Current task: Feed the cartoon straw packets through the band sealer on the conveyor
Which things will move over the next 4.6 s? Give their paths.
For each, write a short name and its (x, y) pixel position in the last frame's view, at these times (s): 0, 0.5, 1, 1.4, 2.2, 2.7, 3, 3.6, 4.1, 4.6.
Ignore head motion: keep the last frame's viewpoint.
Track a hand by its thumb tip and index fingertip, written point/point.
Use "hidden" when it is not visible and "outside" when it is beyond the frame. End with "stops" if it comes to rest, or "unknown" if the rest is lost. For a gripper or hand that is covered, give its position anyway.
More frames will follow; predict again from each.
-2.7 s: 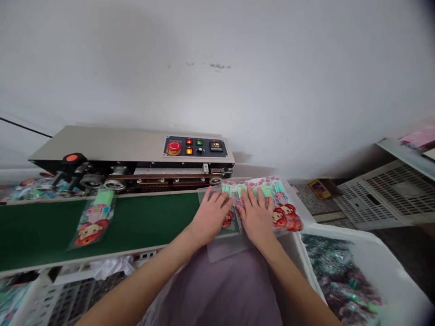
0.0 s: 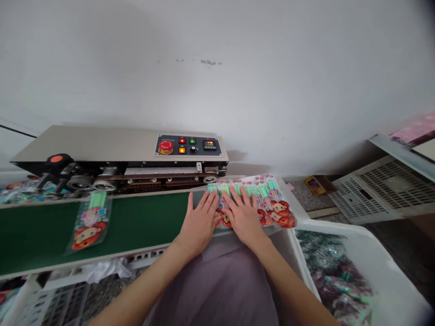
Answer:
green straw packet: (214, 206) (148, 215) (148, 215) hidden hidden hidden hidden hidden hidden hidden
green straw packet: (226, 206) (217, 206) (150, 215) (150, 215) hidden hidden hidden hidden hidden hidden
green straw packet: hidden hidden (224, 207) (177, 210) (177, 210) hidden hidden hidden hidden hidden
green straw packet: hidden hidden hidden (228, 205) (158, 214) (158, 214) (158, 214) hidden hidden hidden
green straw packet: hidden hidden hidden hidden (235, 207) (228, 207) (227, 209) (178, 210) (178, 210) hidden
green straw packet: hidden hidden hidden hidden hidden hidden hidden (224, 209) (190, 206) (108, 219)
left hand: (220, 215)/(220, 198) (222, 213)/(222, 196) (234, 215)/(233, 198) (236, 212)/(233, 195) (227, 208)/(229, 195) (227, 214)/(229, 199) (233, 212)/(233, 196) (223, 214)/(228, 198) (212, 210)/(210, 193) (225, 216)/(226, 199)
right hand: (225, 208)/(223, 193) (229, 206)/(229, 191) (235, 207)/(235, 193) (254, 201)/(256, 188) (238, 206)/(241, 193) (232, 209)/(231, 194) (242, 207)/(240, 194) (235, 207)/(235, 193) (228, 209)/(228, 196) (228, 211)/(226, 196)

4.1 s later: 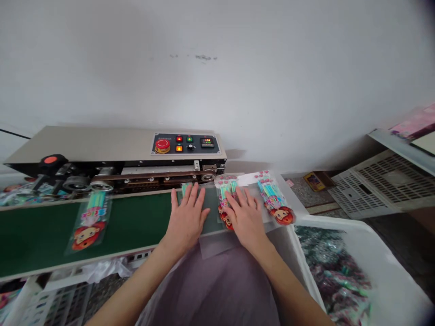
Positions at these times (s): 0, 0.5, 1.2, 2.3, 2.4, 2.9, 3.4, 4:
green straw packet: (188, 205) (106, 219) hidden hidden hidden hidden hidden hidden
green straw packet: (225, 204) (221, 204) (124, 217) hidden hidden hidden hidden hidden
green straw packet: hidden (231, 203) (214, 203) (22, 230) hidden hidden hidden hidden
green straw packet: hidden hidden (227, 203) (137, 227) (137, 227) (137, 227) hidden hidden
blue straw packet: hidden hidden hidden hidden hidden (233, 200) (212, 201) (124, 217)
blue straw packet: hidden hidden hidden hidden hidden hidden (230, 203) (215, 202)
left hand: (211, 208)/(209, 191) (224, 213)/(225, 196) (220, 212)/(220, 195) (203, 219)/(205, 202) (208, 221)/(211, 205) (242, 213)/(242, 195) (219, 212)/(218, 196) (216, 208)/(214, 192)
right hand: (227, 207)/(227, 193) (227, 208)/(225, 194) (229, 206)/(228, 191) (261, 201)/(268, 189) (246, 201)/(256, 188) (248, 192)/(243, 183) (243, 195)/(237, 185) (236, 195)/(232, 184)

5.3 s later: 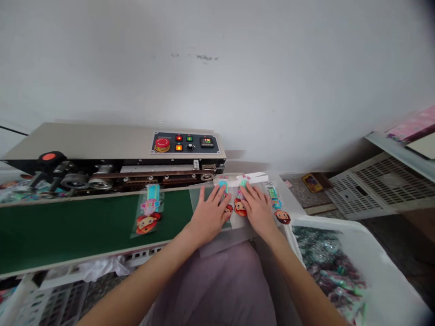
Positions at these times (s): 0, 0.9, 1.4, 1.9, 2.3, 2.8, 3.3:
blue straw packet: (224, 199) (99, 218) (99, 218) hidden hidden hidden hidden
green straw packet: (241, 199) (209, 203) (161, 212) (56, 231) (56, 231) hidden hidden
small cartoon packet: (278, 206) (278, 206) (264, 199) (225, 199) (214, 202) (166, 216) hidden
left hand: (231, 211)/(232, 195) (199, 213)/(200, 195) (192, 247)/(199, 225) (203, 301)/(214, 279) (205, 303)/(214, 279) (202, 301)/(211, 278) outside
right hand: (244, 200)/(240, 188) (236, 202)/(234, 190) (256, 205)/(259, 195) (209, 202)/(222, 190) (197, 206)/(209, 191) (196, 226)/(199, 207) outside

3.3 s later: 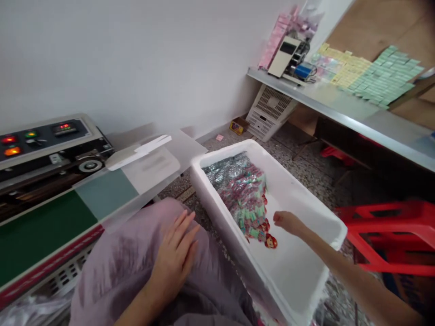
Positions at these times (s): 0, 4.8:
left hand: (191, 242)/(200, 228) (253, 219)/(257, 215)
right hand: (276, 222)/(272, 222) (252, 214)/(252, 203)

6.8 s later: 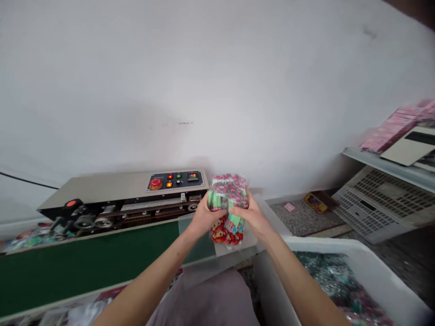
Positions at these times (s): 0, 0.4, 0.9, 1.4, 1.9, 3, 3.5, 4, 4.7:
bunch of cartoon straw packets: (228, 208) (224, 218) (230, 205) (227, 215) (242, 223) (238, 228) (236, 228) (239, 224) (240, 223)
green straw packet: hidden hidden hidden hidden hidden (204, 231) (174, 234) (103, 253) hidden
green straw packet: hidden hidden hidden hidden hidden (219, 237) (219, 237) (207, 229) (139, 246)
green straw packet: hidden hidden hidden hidden hidden hidden hidden (222, 224) (212, 226)
left hand: (228, 210)/(222, 195) (228, 222)/(217, 201) (228, 211)/(221, 196) (224, 216)/(221, 204) (236, 220)/(230, 218) (210, 232)/(210, 219) (202, 234)/(202, 221) (213, 242)/(215, 224) (224, 243)/(224, 223)
right hand: (228, 207)/(234, 186) (222, 208)/(231, 194) (232, 214)/(237, 192) (227, 214)/(233, 200) (244, 208)/(243, 204) (240, 208)/(247, 199) stops

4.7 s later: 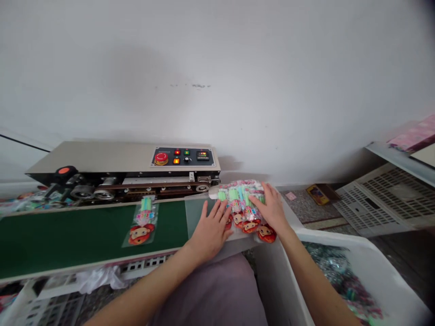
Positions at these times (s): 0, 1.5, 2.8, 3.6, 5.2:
green straw packet: (224, 212) (28, 223) hidden hidden hidden
green straw packet: hidden hidden (195, 212) (67, 230) hidden
green straw packet: hidden hidden hidden (218, 214) (18, 235)
left hand: (234, 229)/(234, 209) (244, 214)/(238, 199) (204, 220)/(201, 204) (228, 223)/(227, 205) (207, 228)/(214, 215)
right hand: (253, 196)/(261, 184) (262, 197)/(260, 191) (263, 193)/(262, 194) (246, 204)/(245, 191) (262, 205)/(259, 194)

